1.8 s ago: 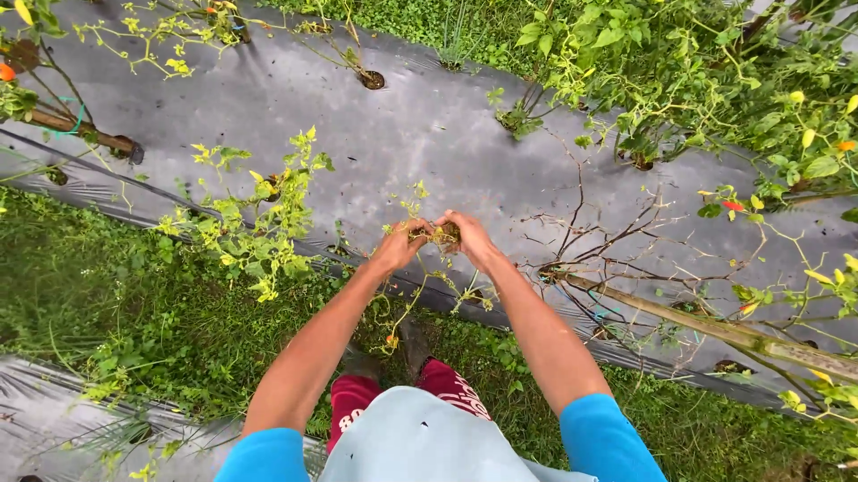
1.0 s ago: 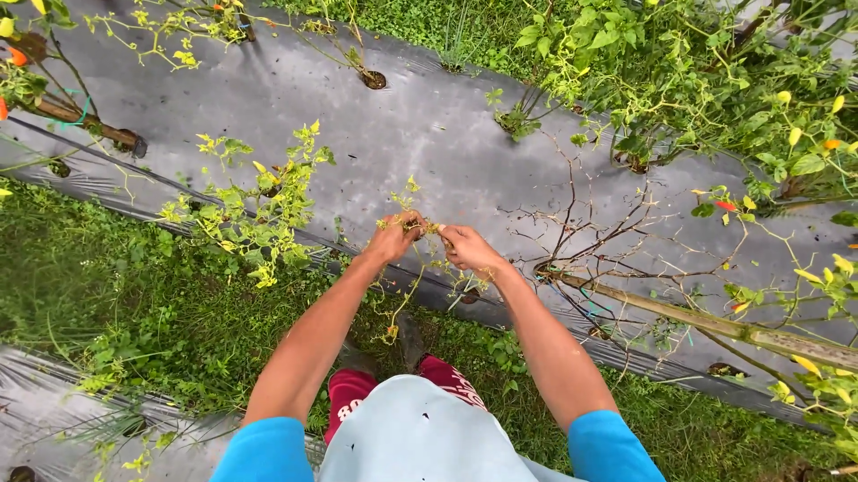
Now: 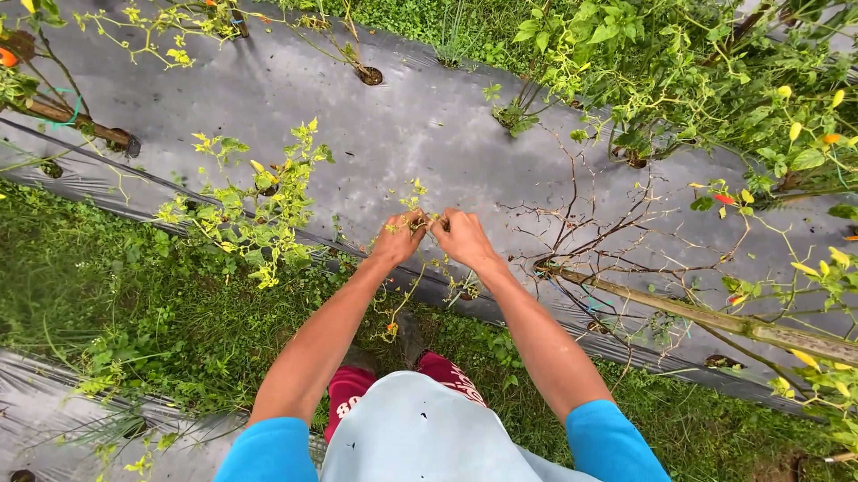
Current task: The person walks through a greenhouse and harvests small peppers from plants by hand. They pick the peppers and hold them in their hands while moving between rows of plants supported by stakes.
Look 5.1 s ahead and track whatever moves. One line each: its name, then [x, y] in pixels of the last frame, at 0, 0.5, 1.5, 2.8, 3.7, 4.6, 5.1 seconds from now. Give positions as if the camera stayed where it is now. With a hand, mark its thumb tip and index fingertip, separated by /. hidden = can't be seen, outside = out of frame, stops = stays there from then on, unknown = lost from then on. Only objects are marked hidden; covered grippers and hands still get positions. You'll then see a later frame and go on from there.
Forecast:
handful of small dark peppers: hidden hidden [449, 227] hidden [454, 220] [474, 233] [521, 371]
left hand: [425, 229]/[427, 225] [431, 225]/[432, 221] [416, 224]/[419, 219] [419, 238]/[421, 234] [424, 240]/[425, 237] [422, 237]/[422, 235] [399, 200]/[393, 187]
right hand: [432, 225]/[443, 237] [457, 229]/[457, 244] [447, 212]/[442, 223] [445, 225]/[441, 219] [444, 216]/[439, 219] [461, 221]/[453, 229] [540, 350]/[531, 354]

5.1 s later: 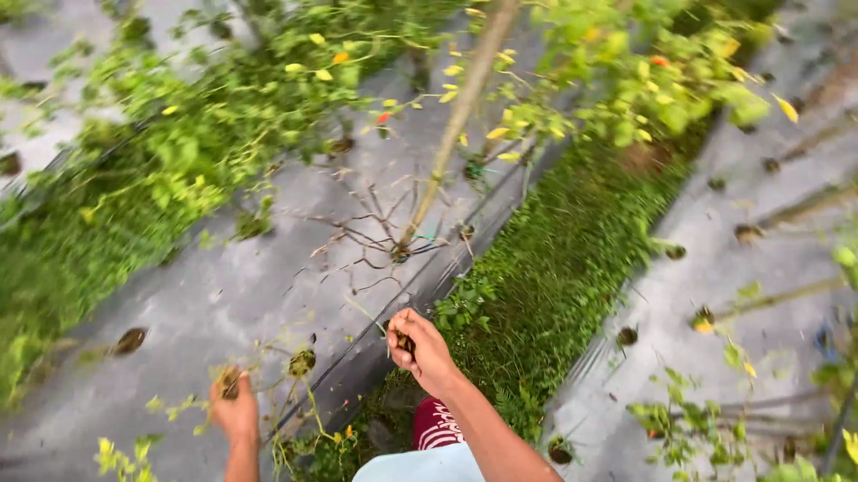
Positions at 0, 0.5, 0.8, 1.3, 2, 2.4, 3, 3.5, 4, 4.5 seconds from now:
handful of small dark peppers: [405, 344] [486, 359] [524, 348] [570, 353] [545, 371] [519, 382] [493, 393] [494, 391] [487, 394] [492, 380]
left hand: [245, 372]/[231, 373] [213, 389]/[201, 381] [274, 364]/[230, 362] [549, 378]/[541, 364] [544, 375]/[548, 367] [512, 386]/[515, 363] [500, 396]/[507, 384] [497, 395]/[504, 389] [497, 400]/[500, 398] [489, 384]/[492, 382]
right hand: [396, 319]/[394, 330] [484, 341]/[473, 336] [524, 328]/[514, 333] [581, 337]/[571, 342] [566, 374]/[558, 361] [532, 382]/[531, 357] [512, 390]/[511, 357] [519, 383]/[510, 355] [509, 385]/[497, 363] [496, 381]/[496, 371]

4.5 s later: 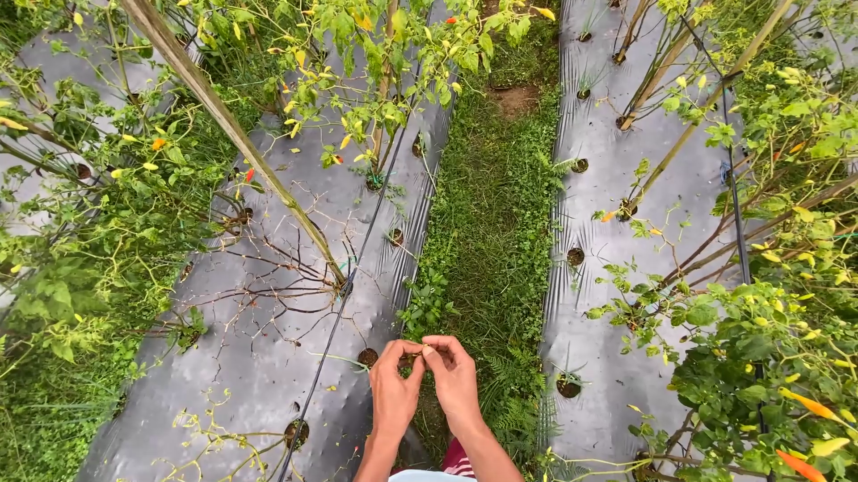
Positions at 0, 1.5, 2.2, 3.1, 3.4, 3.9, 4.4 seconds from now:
right hand: [424, 350]/[422, 341] [416, 364]/[415, 336] [417, 359]/[421, 368] [434, 352]/[428, 357] [439, 349]/[433, 350] [420, 354]/[422, 359] [434, 366]/[439, 367]

